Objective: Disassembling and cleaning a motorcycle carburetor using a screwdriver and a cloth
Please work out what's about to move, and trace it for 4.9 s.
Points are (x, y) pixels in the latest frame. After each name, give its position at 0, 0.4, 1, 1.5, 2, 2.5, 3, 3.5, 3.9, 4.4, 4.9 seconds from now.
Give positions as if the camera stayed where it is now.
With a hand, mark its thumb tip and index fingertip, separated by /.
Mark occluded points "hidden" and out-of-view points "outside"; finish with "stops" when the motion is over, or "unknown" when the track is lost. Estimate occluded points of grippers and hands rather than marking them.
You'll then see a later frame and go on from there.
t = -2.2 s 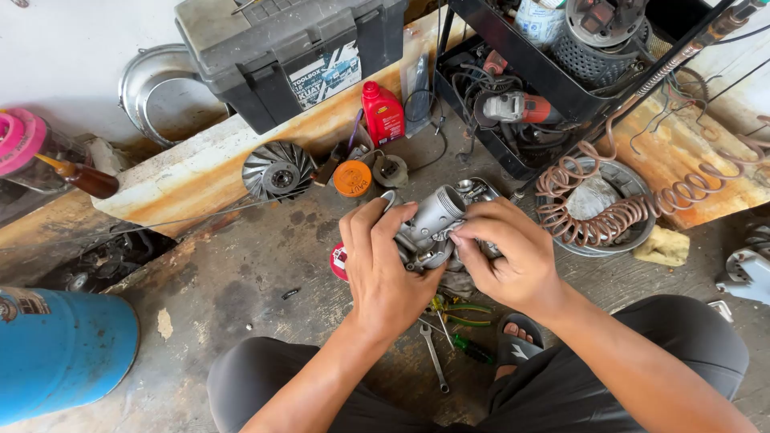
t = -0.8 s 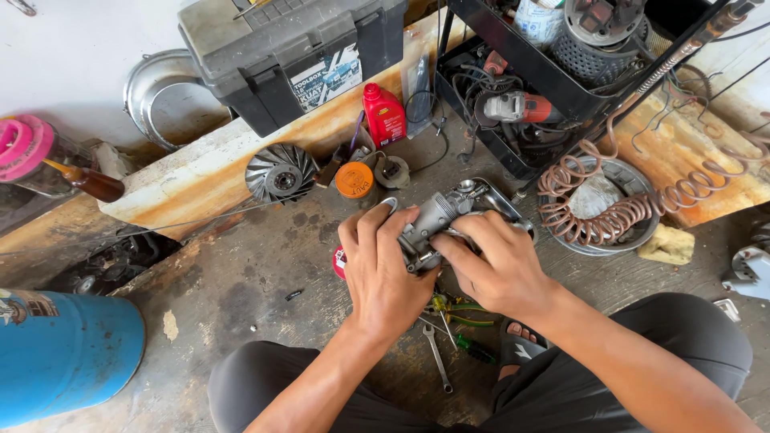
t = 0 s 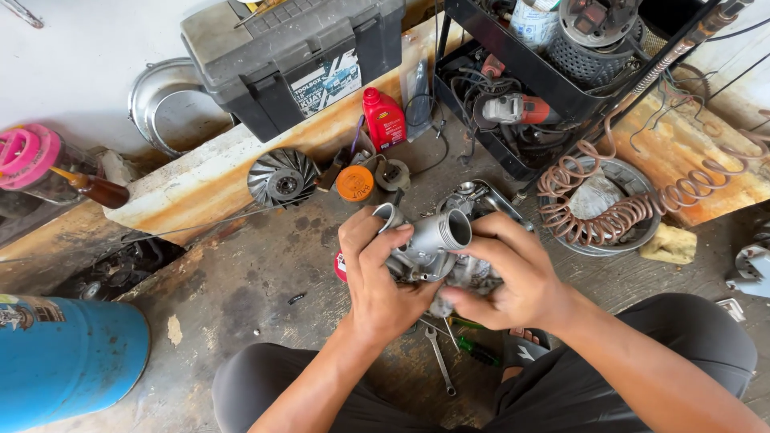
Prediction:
silver carburetor body: (423, 244) (427, 229) (424, 233) (414, 234) (415, 236) (409, 231) (413, 238) (411, 232) (417, 225) (414, 230) (410, 233)
dirty cleaning cloth: (470, 275) (480, 256) (487, 249) (461, 237) (460, 254) (473, 259) (495, 253) (482, 264) (453, 263) (458, 278) (491, 257)
left hand: (446, 248)/(405, 227) (449, 257)/(394, 196) (452, 257)/(399, 218) (438, 246)/(400, 222) (435, 246)/(401, 228) (450, 253)/(389, 221) (459, 273)/(386, 226) (454, 277)/(379, 219) (387, 238)/(396, 219) (373, 241)/(389, 222) (354, 237)/(375, 222)
right hand: (447, 287)/(450, 245) (464, 258)/(457, 220) (488, 249)/(478, 219) (446, 237)/(434, 234) (438, 239)/(446, 245) (478, 219)/(497, 219) (500, 227)/(496, 206) (468, 243)/(463, 237) (445, 260)/(433, 264) (480, 233)/(468, 234) (527, 196)/(513, 188)

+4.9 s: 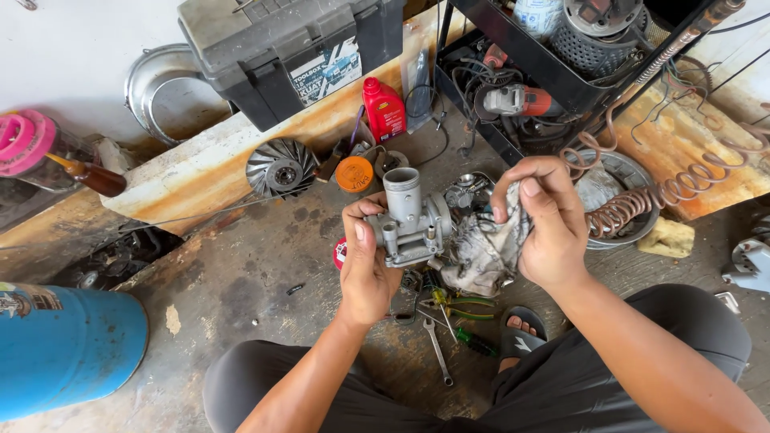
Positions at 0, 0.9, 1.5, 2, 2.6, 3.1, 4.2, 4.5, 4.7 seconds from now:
silver carburetor body: (409, 223) (404, 219) (407, 227) (409, 231) (405, 236) (404, 236) (390, 223) (402, 217) (413, 226)
dirty cleaning cloth: (491, 247) (460, 262) (463, 252) (453, 260) (441, 273) (438, 269) (452, 271) (507, 244) (553, 264)
left hand: (353, 226)/(374, 211) (347, 215)/(382, 206) (401, 223)/(387, 209) (400, 222)/(387, 219) (400, 218)/(385, 222) (404, 217)/(389, 222) (393, 215)/(374, 213) (402, 225)/(386, 204) (415, 246)/(390, 219)
right hand: (529, 186)/(514, 177) (448, 237)/(440, 229) (458, 233)/(440, 239) (448, 234)/(441, 237) (449, 239)/(422, 257) (439, 245)/(428, 256) (467, 235)/(468, 244) (529, 201)/(517, 203) (560, 217)/(539, 219)

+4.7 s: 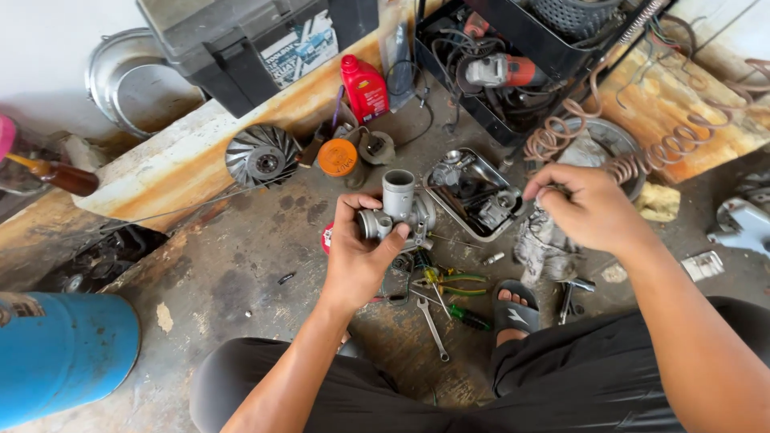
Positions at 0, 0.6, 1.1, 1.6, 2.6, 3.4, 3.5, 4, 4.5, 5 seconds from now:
silver carburetor body: (398, 214) (390, 244) (303, 251) (290, 257) (310, 264) stops
dirty cleaning cloth: (545, 244) (506, 260) stops
gray metal carburetor float bowl: (402, 263) (402, 263) (402, 263) (402, 263) (384, 256) (380, 235) (374, 236) (392, 212) (425, 208) (436, 204)
left hand: (403, 233)/(377, 207) (374, 236)/(359, 223) (273, 258)/(298, 252) (278, 267)/(297, 270) (317, 275)/(309, 285) (364, 280)/(351, 277) (384, 274)/(369, 262) (373, 229)/(372, 229) (392, 202)/(413, 196) (383, 213)/(422, 188)
right hand: (551, 197)/(530, 199) (476, 233)/(478, 223) (432, 239)/(427, 239) (403, 252)/(399, 248) (399, 260)/(399, 254) (398, 252)/(403, 250) (391, 253)/(398, 253) (406, 215)/(408, 210) (423, 205)/(421, 203) (496, 196)/(502, 195)

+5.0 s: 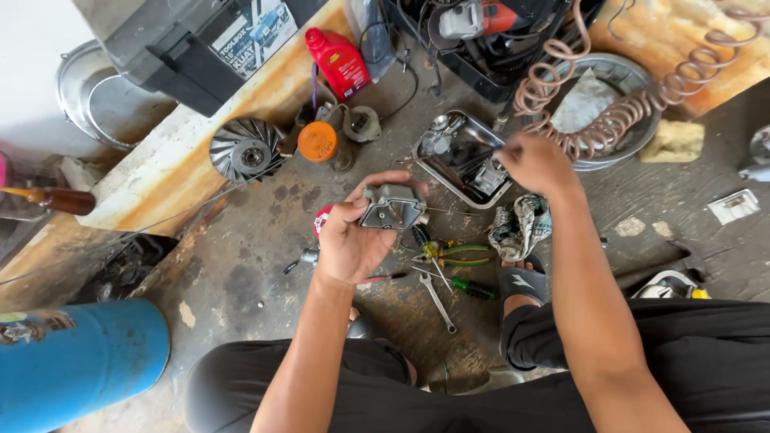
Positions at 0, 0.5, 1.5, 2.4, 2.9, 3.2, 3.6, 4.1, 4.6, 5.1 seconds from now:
dirty cleaning cloth: (520, 226) (518, 198) (420, 233) (416, 208) (392, 255) (403, 248) (402, 252) (417, 279) (406, 246) (400, 262)
gray metal carburetor float bowl: (391, 208) (404, 216) (373, 222) (346, 223) (324, 232) (360, 225) (362, 229) (354, 241) (336, 239) (361, 236)
left hand: (364, 204)/(406, 170) (388, 205)/(416, 175) (354, 197)/(410, 194) (341, 222)/(390, 203) (320, 225)/(385, 207) (357, 212)/(403, 206) (362, 221)/(405, 215) (374, 232)/(406, 221) (329, 219)/(384, 209) (363, 209)/(407, 221)
right hand: (502, 160)/(509, 157) (540, 181)/(536, 184) (423, 254)/(400, 246) (408, 234)/(406, 232) (415, 282)/(394, 261) (403, 243)/(390, 235) (393, 252)/(402, 251) (430, 268)/(414, 250) (435, 249)/(417, 228) (406, 251)/(401, 253)

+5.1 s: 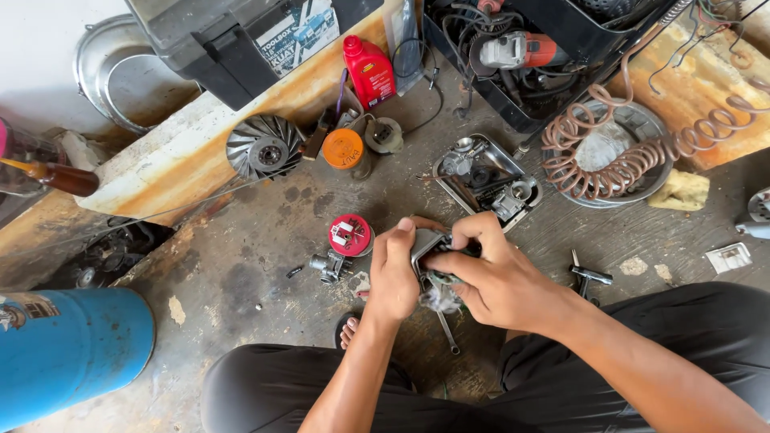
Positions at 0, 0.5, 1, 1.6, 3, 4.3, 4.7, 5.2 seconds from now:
dirty cleaning cloth: (445, 279) (456, 296) (475, 317) (477, 305) (483, 295) (438, 246) (482, 241) (451, 245)
gray metal carburetor float bowl: (427, 253) (431, 272) (428, 288) (431, 287) (428, 268) (413, 249) (417, 250) (424, 259)
left hand: (406, 222)/(445, 237) (420, 231)/(467, 246) (406, 255)/(469, 278) (413, 257)/(475, 275) (401, 227)/(457, 243) (393, 229)/(428, 221) (382, 216)/(423, 216) (401, 223)/(438, 227)
right hand: (449, 268)/(442, 270) (462, 292)/(447, 293) (494, 329)/(481, 329) (447, 313)/(456, 302) (498, 293)/(513, 271) (441, 264)/(423, 269) (490, 246)/(493, 221) (454, 261)/(434, 257)

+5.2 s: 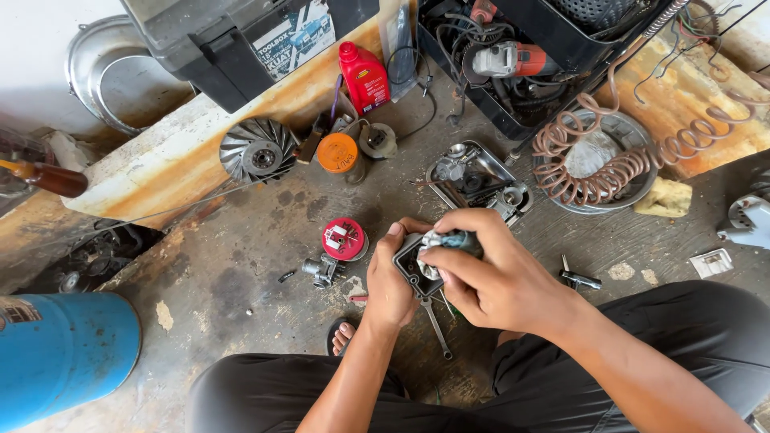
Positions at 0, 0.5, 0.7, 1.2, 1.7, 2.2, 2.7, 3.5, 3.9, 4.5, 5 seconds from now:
dirty cleaning cloth: (445, 249) (440, 250) (445, 249) (437, 244) (487, 250) (484, 247) (438, 264) (480, 246) (476, 244) (450, 263) (472, 278)
left hand: (395, 227)/(432, 231) (400, 224)/(441, 233) (399, 231)/(438, 237) (392, 222)/(430, 229) (386, 223)/(423, 233) (386, 220)/(425, 228) (398, 218)/(424, 236) (375, 216)/(413, 228) (372, 211)/(407, 232) (405, 226)/(426, 245) (381, 246)/(417, 239)
right hand: (448, 265)/(428, 261) (425, 283)/(408, 258) (432, 289)/(416, 276) (430, 265)/(407, 244) (496, 251)/(478, 226) (496, 253)/(472, 240) (450, 268)/(434, 261) (512, 228)/(495, 202) (481, 247)/(477, 219) (444, 270)/(436, 259) (493, 275)/(474, 265)

